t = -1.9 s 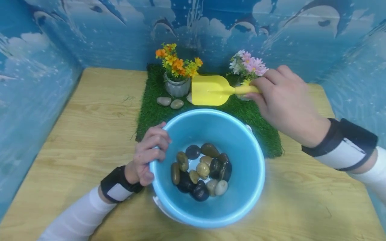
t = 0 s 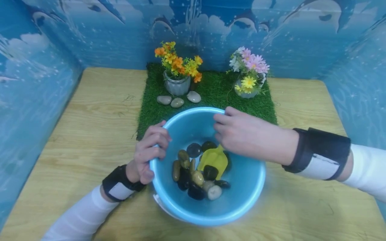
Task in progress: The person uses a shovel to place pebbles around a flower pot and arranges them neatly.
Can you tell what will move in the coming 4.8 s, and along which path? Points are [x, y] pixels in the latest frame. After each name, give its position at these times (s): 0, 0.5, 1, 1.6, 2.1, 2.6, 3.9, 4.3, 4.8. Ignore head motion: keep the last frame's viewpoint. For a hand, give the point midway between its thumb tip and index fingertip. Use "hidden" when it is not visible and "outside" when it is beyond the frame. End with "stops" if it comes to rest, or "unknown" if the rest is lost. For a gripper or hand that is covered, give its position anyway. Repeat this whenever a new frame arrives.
yellow plastic shovel: [216, 158] [203, 170] [209, 163] [215, 98] [194, 97] [184, 98] [202, 100] [212, 129] [203, 149]
black tapered pebble: [210, 173] [182, 184] [185, 179] [192, 96] [176, 94] [169, 93] hidden [172, 94] [172, 94]
right hand: [226, 140] [218, 153] [228, 144] [241, 93] [212, 94] [199, 99] [229, 103] [234, 113] [223, 140]

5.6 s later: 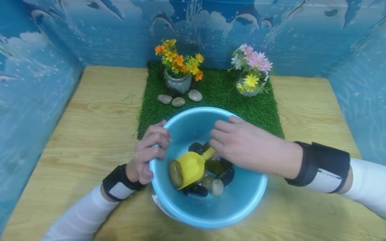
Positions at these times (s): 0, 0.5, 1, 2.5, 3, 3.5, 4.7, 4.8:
yellow plastic shovel: [195, 164] [207, 168] [209, 128] [209, 92] [223, 90] [219, 141] [216, 166] [213, 168]
olive-brown oval pebble: [176, 173] [182, 188] [180, 132] [184, 94] stops
long flat brown pebble: [214, 167] [214, 167] [214, 167] [214, 167] [214, 167] [214, 167] [206, 179] [208, 185]
right hand: [215, 155] [226, 151] [240, 116] [228, 93] [254, 89] [235, 123] [222, 145] [222, 146]

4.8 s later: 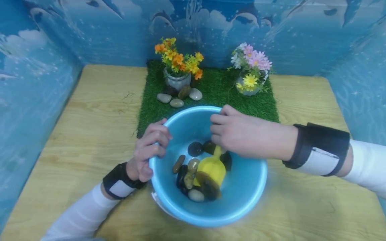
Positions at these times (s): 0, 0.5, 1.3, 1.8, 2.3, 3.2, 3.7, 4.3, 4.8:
yellow plastic shovel: [213, 166] [206, 171] [219, 115] [228, 89] [220, 93] [223, 90] [233, 77] [212, 138] [205, 151]
long flat brown pebble: [207, 183] [185, 185] [192, 114] [210, 81] [207, 85] stops
right hand: [221, 145] [221, 149] [247, 102] [252, 88] [238, 96] [240, 94] [267, 79] [240, 125] [222, 138]

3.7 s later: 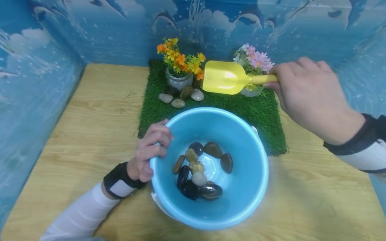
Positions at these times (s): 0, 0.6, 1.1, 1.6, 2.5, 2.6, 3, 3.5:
yellow plastic shovel: [236, 78] [213, 139] [206, 152] [199, 162] [202, 168] [205, 168] [218, 126] [228, 90]
round yellowish-tan pebble: [197, 167] [197, 167] [197, 167] [189, 177] [182, 187] [182, 187] [194, 133] [212, 85]
right hand: [269, 80] [242, 126] [224, 139] [216, 153] [224, 152] [228, 150] [250, 116] [250, 93]

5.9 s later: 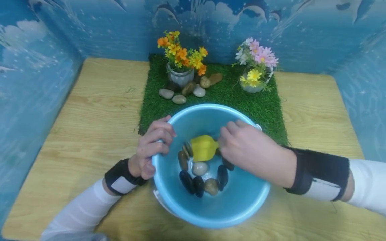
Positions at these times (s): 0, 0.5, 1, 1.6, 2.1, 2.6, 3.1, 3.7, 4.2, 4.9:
yellow plastic shovel: [208, 147] [201, 150] [206, 164] [230, 98] [239, 91] [239, 89] [244, 81] [217, 116] [209, 139] [201, 166]
round dark gray pebble: [188, 149] [184, 153] [181, 177] [207, 93] [229, 82] [231, 80] [234, 79] stops
right hand: [232, 143] [224, 146] [231, 148] [263, 101] [262, 100] [259, 101] [261, 96] [248, 117] unknown

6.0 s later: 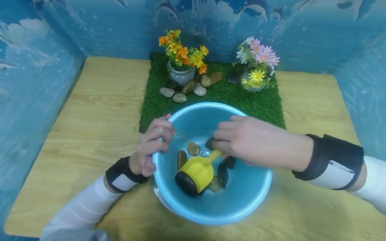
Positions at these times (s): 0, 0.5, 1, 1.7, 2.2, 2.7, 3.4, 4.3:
yellow plastic shovel: [201, 169] [221, 151] [252, 100] [249, 98] [248, 98] [252, 92] [215, 144] [204, 173]
large black oval pebble: [186, 184] [195, 162] [230, 93] [236, 88] stops
glossy black pebble: [202, 187] [202, 187] [202, 187] [202, 187] [202, 187] [202, 187] [202, 187] [194, 190]
right hand: [219, 153] [246, 139] [283, 101] [267, 105] [269, 105] [280, 104] [237, 126] [218, 153]

